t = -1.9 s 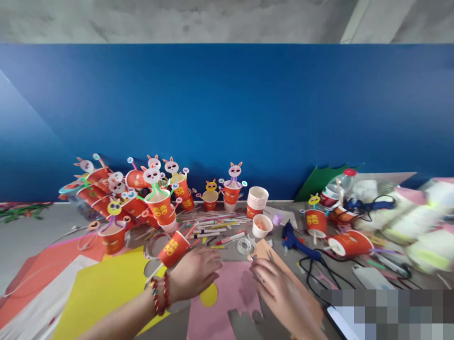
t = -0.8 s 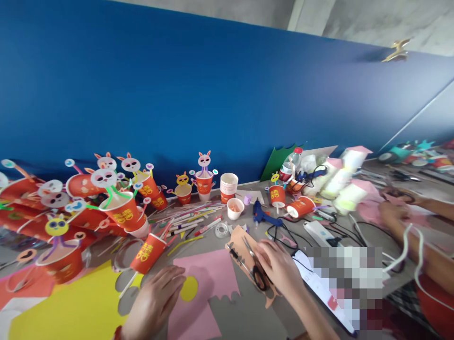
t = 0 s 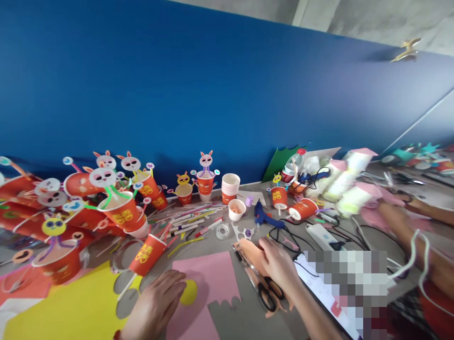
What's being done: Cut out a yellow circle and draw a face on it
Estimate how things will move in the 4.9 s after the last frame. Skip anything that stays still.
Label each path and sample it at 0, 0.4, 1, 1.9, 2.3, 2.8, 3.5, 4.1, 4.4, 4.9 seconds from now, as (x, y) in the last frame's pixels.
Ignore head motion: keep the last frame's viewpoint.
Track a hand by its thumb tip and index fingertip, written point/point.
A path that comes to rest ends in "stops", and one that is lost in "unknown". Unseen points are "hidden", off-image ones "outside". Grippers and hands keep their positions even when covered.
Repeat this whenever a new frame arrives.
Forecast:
peach paper sheet with cut-out holes: (255, 257) (252, 263) (261, 264) stops
white paper scrap with holes: (243, 231) (243, 231) (250, 232) (212, 283) (217, 293) hidden hidden hidden hidden hidden
left hand: (179, 293)/(188, 286) (181, 294)/(189, 285) (182, 294)/(187, 286) (202, 296)/(203, 257) (221, 281)/(223, 277) (201, 265)/(198, 289) (213, 276)/(212, 291) (231, 278)/(239, 286) (216, 279)/(215, 289) (210, 278)/(206, 298)
right hand: (268, 254)/(260, 252) (264, 259)/(256, 260) (259, 233)/(248, 231) (228, 280)/(224, 280) (241, 274)/(232, 261) (290, 237)/(289, 241) (287, 242)/(284, 243) (238, 288)/(235, 293) (269, 246)/(265, 250) (274, 237)/(273, 241)

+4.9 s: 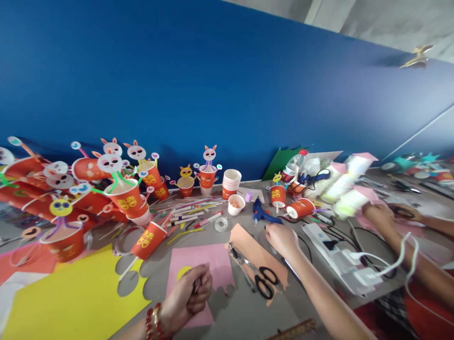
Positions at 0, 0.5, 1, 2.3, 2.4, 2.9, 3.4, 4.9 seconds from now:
peach paper sheet with cut-out holes: (257, 256) (257, 256) (257, 256) (257, 256) (257, 256) hidden hidden (259, 247)
left hand: (209, 263)/(203, 282) (219, 268)/(222, 285) (212, 269)/(212, 278) (209, 273)/(205, 283) (208, 268)/(202, 286) (200, 268)/(200, 277) (176, 252)/(180, 264) (188, 267)/(193, 277)
right hand: (271, 232)/(270, 236) (223, 284)/(220, 293) (259, 236)/(254, 238) (280, 248)/(279, 253) (276, 247)/(275, 252) (207, 263)/(203, 269) (198, 243)/(195, 242) (266, 236)/(265, 237)

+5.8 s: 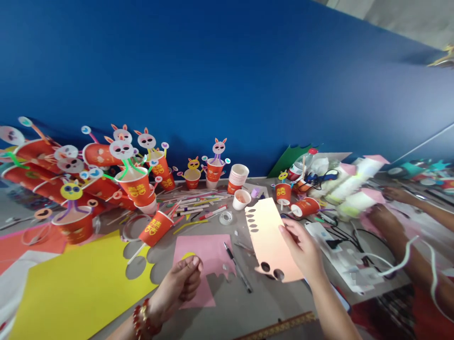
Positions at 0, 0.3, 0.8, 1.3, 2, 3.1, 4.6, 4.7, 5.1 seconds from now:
peach paper sheet with cut-out holes: (273, 241) (222, 268) (205, 261) (206, 263) (246, 239) (234, 234) (292, 238) (285, 243) (259, 242)
black-handled scissors: (255, 259) (255, 259) (260, 259) (249, 222) (240, 215) stops
left hand: (198, 255)/(197, 270) (205, 265)/(208, 273) (196, 253)/(195, 259) (200, 256)/(199, 261) (198, 259)/(203, 267) stops
right hand: (284, 227)/(283, 222) (236, 245)/(235, 249) (273, 265)/(265, 258) (253, 225)/(252, 223) (256, 241)/(243, 237) (254, 232)/(239, 229) (287, 245)/(280, 239) (277, 246)/(271, 241) (258, 244)/(249, 245)

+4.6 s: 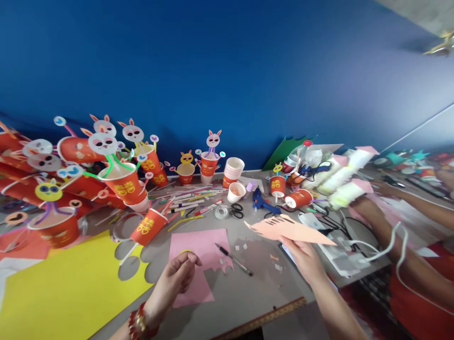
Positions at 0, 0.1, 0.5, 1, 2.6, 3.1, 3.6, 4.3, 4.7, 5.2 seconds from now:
peach paper sheet with cut-out holes: (287, 230) (280, 236) (255, 236) (262, 235) (339, 287) (335, 280) (294, 251) (254, 224) (253, 238) (258, 250)
right hand: (283, 238)/(276, 232) (273, 239)/(267, 234) (254, 239)/(245, 240) (268, 235)/(260, 237) (319, 286)/(317, 279) (312, 275)/(305, 266) unknown

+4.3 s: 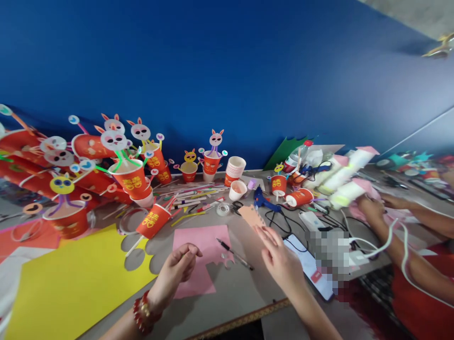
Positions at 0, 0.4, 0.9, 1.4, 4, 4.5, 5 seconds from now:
peach paper sheet with cut-out holes: (254, 220) (254, 234) (258, 243) stops
black pen: (235, 254) (235, 254) (229, 250) (240, 262) (235, 255) (236, 253) (235, 251)
red paper cup with straws: (154, 221) (154, 221) (154, 221) (154, 221) (154, 221) (156, 217) (71, 241)
right hand: (268, 247)/(254, 228) (251, 249)/(242, 239) (227, 255)/(224, 257) (206, 261)/(202, 267) (219, 259)/(213, 263) stops

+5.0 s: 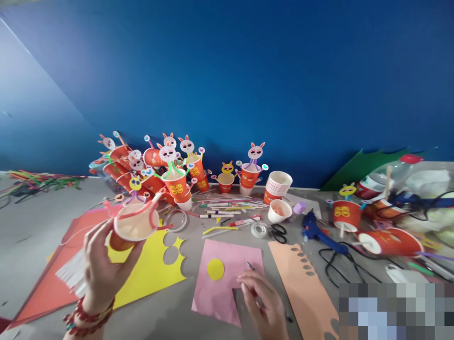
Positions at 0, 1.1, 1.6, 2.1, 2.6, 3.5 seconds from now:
black pen: (266, 287) (258, 277) (265, 286) (265, 286) (267, 286) (265, 278)
red paper cup with straws: (133, 228) (189, 236) (187, 225) (189, 227) stops
left hand: (141, 236)/(118, 216) (188, 244)/(187, 221) (187, 231)/(184, 213) (190, 233)/(186, 216) (214, 284)/(226, 266) (223, 283)/(233, 261)
right hand: (248, 286)/(240, 286) (250, 278)/(242, 278) (251, 278)/(244, 281) (252, 279)/(243, 282) (249, 285)/(239, 280) (269, 283)/(254, 271)

